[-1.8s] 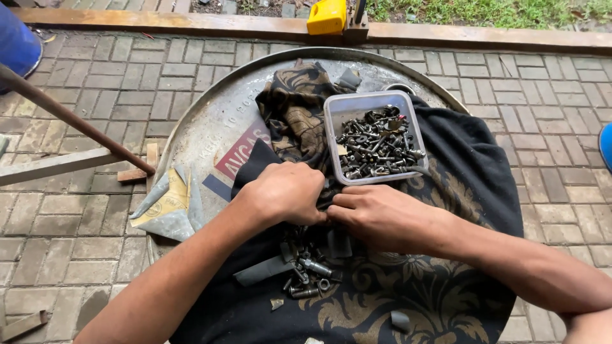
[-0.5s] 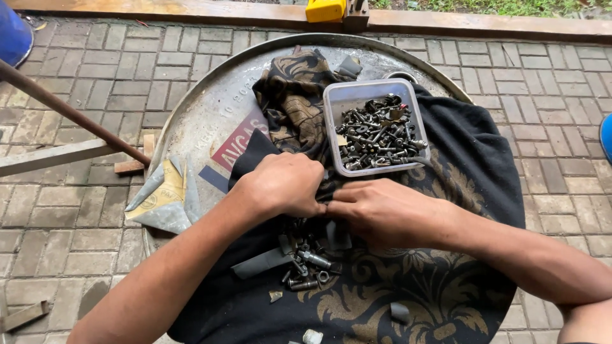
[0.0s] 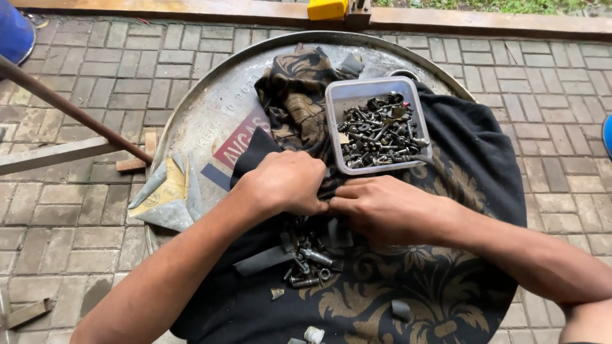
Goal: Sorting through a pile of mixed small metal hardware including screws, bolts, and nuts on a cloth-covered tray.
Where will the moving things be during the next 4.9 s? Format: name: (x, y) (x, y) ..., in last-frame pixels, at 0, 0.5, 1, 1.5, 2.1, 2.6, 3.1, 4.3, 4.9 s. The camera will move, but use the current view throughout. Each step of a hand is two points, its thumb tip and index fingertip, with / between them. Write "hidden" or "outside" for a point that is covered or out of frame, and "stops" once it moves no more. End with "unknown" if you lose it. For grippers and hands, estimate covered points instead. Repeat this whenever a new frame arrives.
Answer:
left hand: (331, 208)/(307, 187) (331, 209)/(308, 188) (331, 209)/(309, 188) (332, 209)/(308, 187) (333, 209)/(308, 189) (331, 208)/(310, 187) (328, 207)/(308, 188) (327, 202)/(304, 193) (331, 188)/(306, 190)
right hand: (353, 217)/(347, 216) (349, 218)/(345, 215) (348, 218)/(346, 213) (346, 226)/(344, 220) (348, 234)/(343, 220) (345, 233)/(340, 221) (349, 237)/(345, 223) (341, 230)/(333, 220) (343, 249)/(330, 236)

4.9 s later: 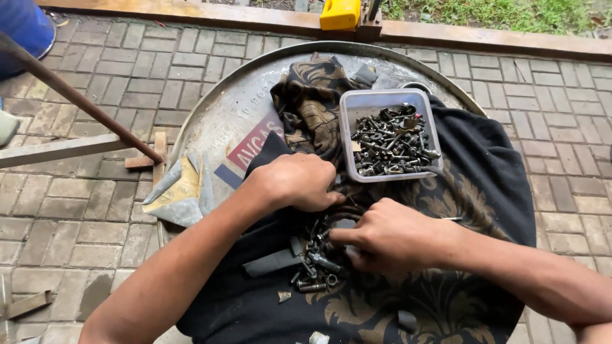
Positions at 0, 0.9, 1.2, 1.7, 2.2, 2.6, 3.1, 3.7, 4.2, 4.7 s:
small gray sandpaper piece: (344, 231) (350, 237) (346, 243) (352, 246) (347, 250) (351, 250) (347, 253) (352, 261) (348, 251) (349, 250)
long thin metal rod: (402, 212) (355, 207) (354, 207) (354, 209) (355, 209) (354, 207) (373, 208) (399, 210) hidden hidden
right hand: (352, 253)/(340, 240) (356, 239)/(341, 226) (355, 236)/(343, 223) (355, 246)/(341, 231) (357, 242)/(340, 228) (354, 236)/(346, 225) (356, 227)/(352, 218) (355, 260)/(335, 250) (355, 239)/(333, 238) (357, 236)/(341, 232)

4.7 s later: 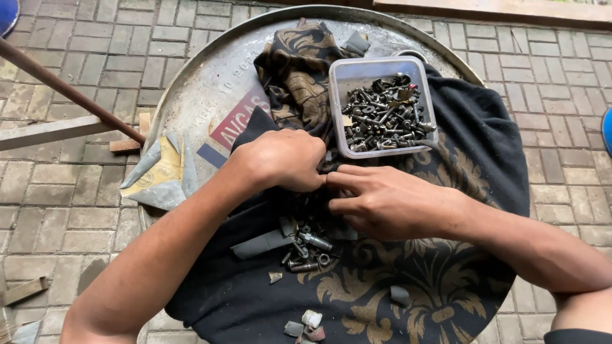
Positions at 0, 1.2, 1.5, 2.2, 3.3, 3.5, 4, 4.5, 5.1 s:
right hand: (348, 214)/(332, 211) (345, 217)/(338, 208) (345, 221)/(340, 207) (338, 209)/(336, 198) (348, 209)/(345, 209) (350, 209)/(346, 210) (355, 214)/(348, 211) (349, 208)/(345, 201) (353, 212)/(348, 203)

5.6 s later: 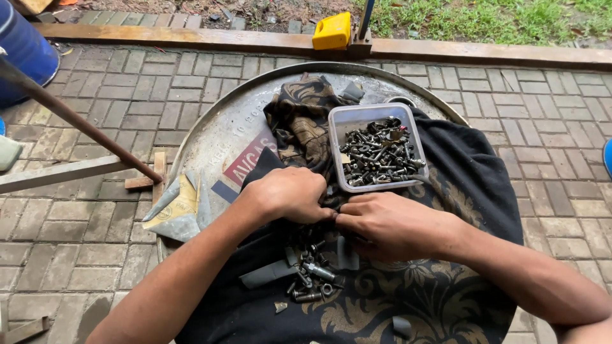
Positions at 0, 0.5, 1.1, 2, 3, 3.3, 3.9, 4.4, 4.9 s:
long thin metal rod: hidden hidden hidden hidden (395, 220) (384, 219) (362, 218) (344, 217) hidden
right hand: (356, 245)/(348, 232) (354, 258)/(346, 239) (355, 251)/(348, 237) (352, 255)/(345, 240) (356, 267)/(348, 252) (352, 262)/(348, 249) (358, 244)/(350, 238) (354, 262)/(356, 250) (353, 255)/(348, 244)

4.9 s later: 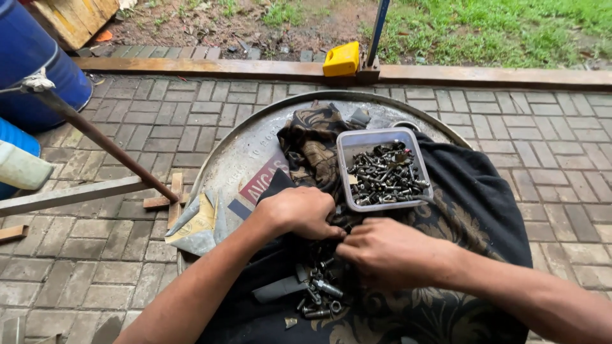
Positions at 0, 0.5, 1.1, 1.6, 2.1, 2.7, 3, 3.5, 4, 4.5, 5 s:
long thin metal rod: hidden hidden hidden hidden (353, 235) (353, 235) (352, 235) (401, 239) hidden hidden hidden

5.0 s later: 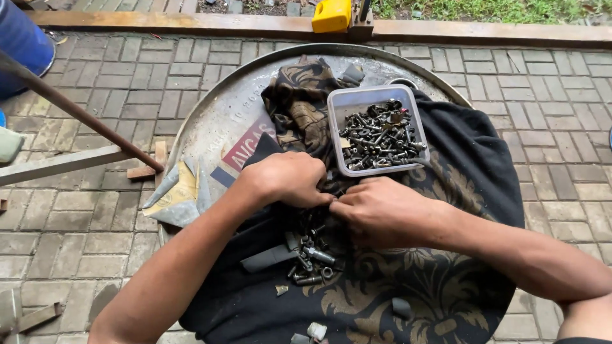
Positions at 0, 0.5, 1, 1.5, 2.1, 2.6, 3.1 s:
long thin metal rod: hidden hidden (395, 204) (395, 203) (344, 201) stops
right hand: (355, 230)/(348, 218) (354, 236)/(345, 220) (355, 247)/(349, 234) (354, 246)/(350, 236) (360, 233)/(342, 217) (359, 240)/(344, 223) (355, 238)/(342, 221)

